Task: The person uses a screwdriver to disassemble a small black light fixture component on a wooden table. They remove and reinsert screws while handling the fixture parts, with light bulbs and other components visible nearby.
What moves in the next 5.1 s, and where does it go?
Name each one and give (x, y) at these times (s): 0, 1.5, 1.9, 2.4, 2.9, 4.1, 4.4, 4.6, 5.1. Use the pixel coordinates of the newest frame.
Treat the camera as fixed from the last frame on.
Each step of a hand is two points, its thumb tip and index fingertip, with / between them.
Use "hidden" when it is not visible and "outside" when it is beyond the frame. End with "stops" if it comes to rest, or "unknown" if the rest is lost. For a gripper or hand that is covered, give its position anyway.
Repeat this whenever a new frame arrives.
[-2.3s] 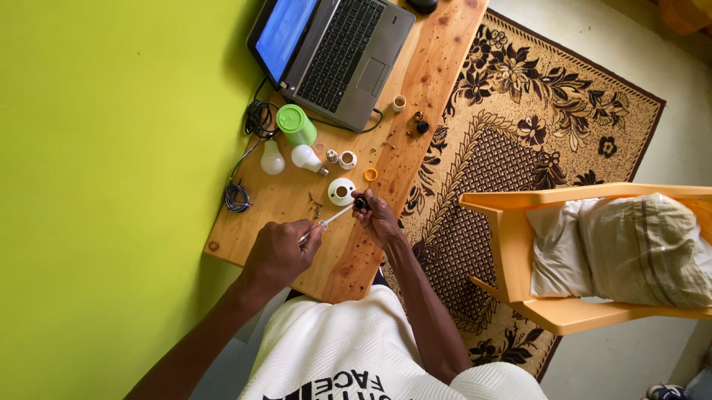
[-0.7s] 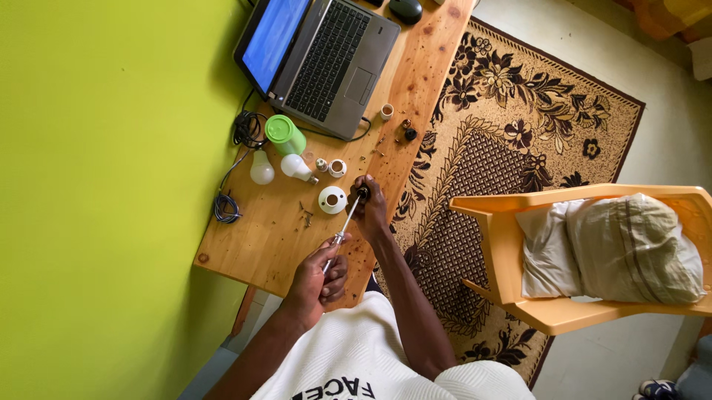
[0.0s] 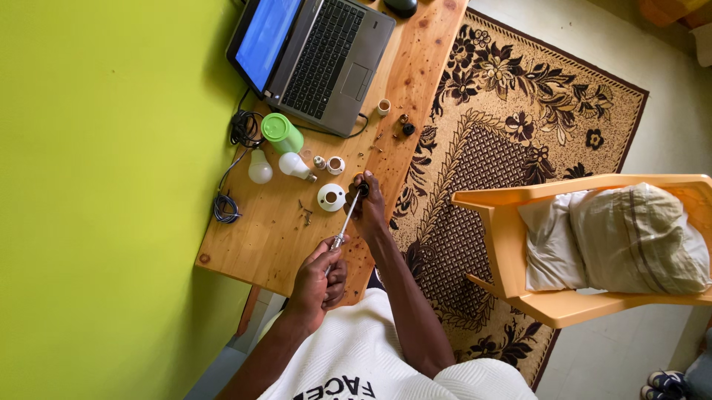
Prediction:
clear-handled screwdriver: (339, 238) (335, 235) (334, 228) (334, 222) (341, 217) (346, 216) (353, 205) (357, 205) (351, 219)
small black bulb socket component: (362, 188) (356, 191) (357, 187) (362, 174) (366, 170) (368, 170) (369, 167) (373, 164) (371, 171)
left hand: (335, 251)/(347, 240) (327, 247)/(337, 230) (326, 239)/(334, 219) (334, 234)/(332, 208) (335, 226)/(347, 218) (350, 227)/(345, 201) (348, 239)/(346, 201) (352, 236)/(351, 204) (353, 232)/(350, 205)
right hand: (367, 172)/(356, 185) (362, 173)/(353, 188) (364, 169)/(354, 184) (368, 157)/(360, 169) (370, 155)/(361, 168) (375, 155)/(366, 166) (375, 152)/(366, 163) (379, 151)/(369, 161) (381, 156)/(369, 164)

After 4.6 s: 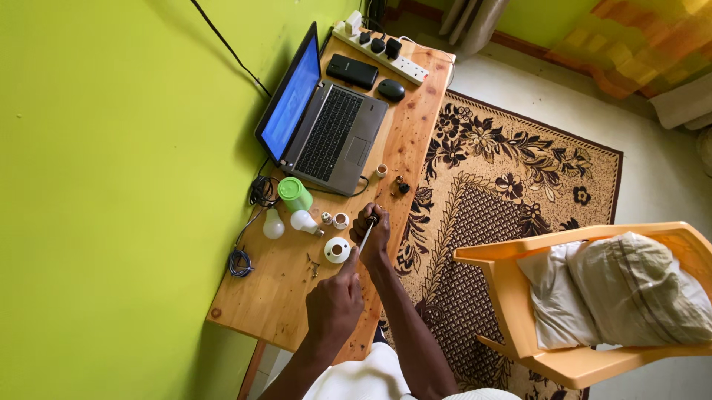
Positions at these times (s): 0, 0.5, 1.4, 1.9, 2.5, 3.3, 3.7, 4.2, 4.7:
clear-handled screwdriver: (359, 250) (355, 262) (352, 262) (350, 263) (357, 243) (353, 257) (347, 263) (361, 246) (352, 259)
left hand: (357, 278)/(353, 249) (357, 273)/(353, 251) (354, 273)/(349, 253) (352, 271)/(349, 252) (347, 273)/(349, 246) (351, 269)/(355, 253) (340, 257)/(355, 245) (346, 277)/(357, 246) (345, 274)/(347, 251)

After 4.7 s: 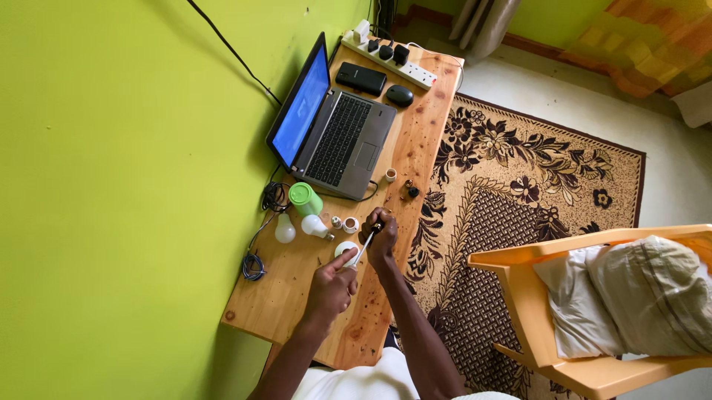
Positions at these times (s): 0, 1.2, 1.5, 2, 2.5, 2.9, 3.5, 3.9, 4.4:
clear-handled screwdriver: (357, 259) (355, 261) (353, 260) (359, 247) (317, 276) (295, 278) (290, 279) (307, 270) (309, 271)
small black bulb socket component: (377, 227) (374, 227) (372, 229) (369, 233) (346, 255) (347, 260) (374, 278) (372, 281) (365, 284)
left hand: (350, 274)/(352, 252) (354, 266)/(354, 250) (357, 263)/(357, 245) (347, 283)/(353, 247) (321, 285)/(315, 278) (300, 289)/(299, 283) (295, 284)/(293, 287) (307, 275)/(304, 272) (315, 276)/(310, 278)
right hand: (384, 213)/(376, 221) (378, 215)/(371, 224) (378, 218)/(371, 225) (381, 224)/(368, 229) (350, 246)/(343, 254) (352, 249)/(345, 256) (382, 275)/(371, 273) (381, 277)/(368, 280) (374, 276)/(360, 284)

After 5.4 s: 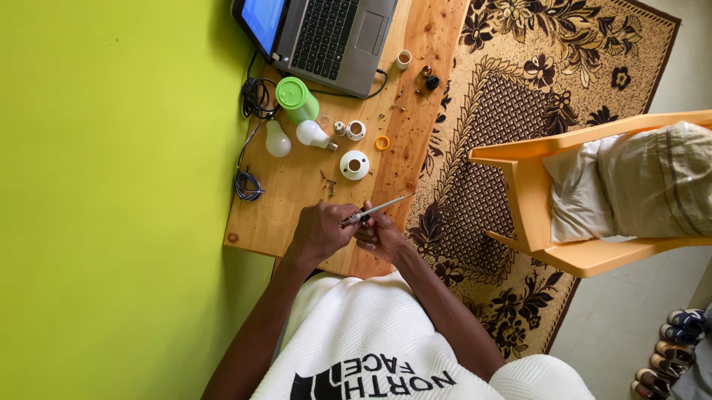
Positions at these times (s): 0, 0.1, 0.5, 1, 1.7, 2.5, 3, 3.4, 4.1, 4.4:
clear-handled screwdriver: (363, 214) (365, 214) (366, 215) (360, 215) (318, 203) (328, 215) (358, 201) (350, 203) (363, 194) (343, 200)
small black bulb socket component: (364, 219) (365, 220) (366, 221) (366, 217) (378, 202) (391, 188) (390, 202) (398, 205) (397, 203) (388, 208)
left hand: (358, 220)/(351, 219) (361, 220)/(351, 221) (362, 227)/(357, 225) (356, 227)/(354, 216) (324, 206)/(324, 208) (328, 220)/(327, 221) (359, 203)/(353, 204) (353, 205)/(349, 206) (362, 202)/(358, 198) (357, 206)/(352, 208)
right hand: (373, 202)/(375, 226) (373, 201)/(377, 226) (371, 200)/(365, 226) (371, 194)/(362, 218) (351, 198)/(363, 207) (398, 183)/(389, 188) (401, 208)/(392, 193) (401, 213)/(399, 200) (396, 215)/(397, 199) (391, 218)/(391, 201)

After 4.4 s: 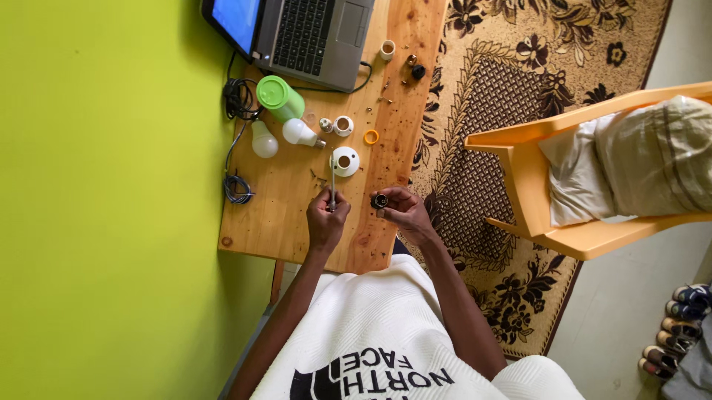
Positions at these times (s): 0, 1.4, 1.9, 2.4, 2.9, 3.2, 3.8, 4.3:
clear-handled screwdriver: (333, 196) (346, 202) (347, 202) (345, 205) (323, 211) stops
small black bulb socket component: (379, 201) (356, 196) (354, 195) stops
left hand: (347, 201)/(342, 204) (359, 205)/(355, 198) (359, 204)/(355, 195) (360, 205)/(356, 195) (343, 204)/(341, 196) (343, 207)/(341, 201) (338, 208)/(336, 202) (337, 208)/(334, 202)
right hand: (382, 211)/(382, 194) (360, 210)/(360, 193) (358, 208)/(358, 191) (358, 208)/(358, 192) (356, 208)/(356, 190) (360, 202)/(363, 186) (352, 205)/(353, 189) (353, 203)/(355, 187)

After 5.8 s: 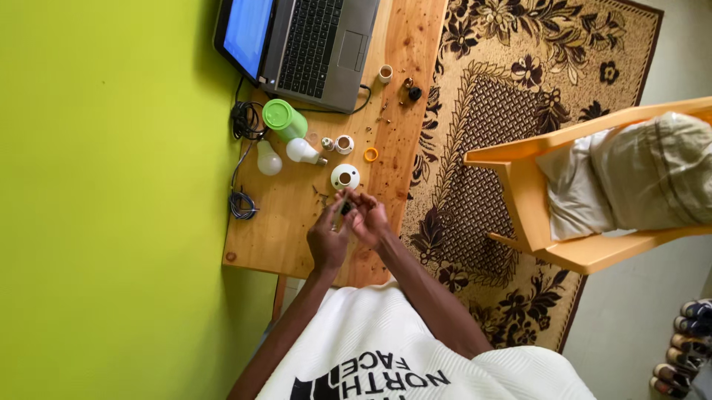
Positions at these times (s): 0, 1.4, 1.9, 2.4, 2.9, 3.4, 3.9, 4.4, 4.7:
clear-handled screwdriver: (337, 217) (312, 228) (322, 227) (323, 223) (333, 229) (324, 234) (340, 213) (344, 219) (346, 219)
small black bulb socket component: (346, 207) (323, 217) (334, 222) (343, 223) (343, 223) (343, 223) (347, 219) stops
left hand: (356, 216)/(345, 203) (318, 218)/(326, 220) (330, 222)/(335, 223) (337, 224)/(332, 219) (332, 235)/(332, 232) (325, 239)/(322, 234) (353, 228)/(343, 218) (353, 226)/(345, 215) (352, 226)/(348, 214)
right hand: (362, 193)/(345, 189) (350, 216)/(348, 208) (348, 224)/(347, 218) (360, 223)/(360, 217) (373, 196)/(372, 192) (374, 193)/(368, 189) (362, 223)/(359, 218) (361, 218)/(356, 214) (360, 215)/(354, 213)

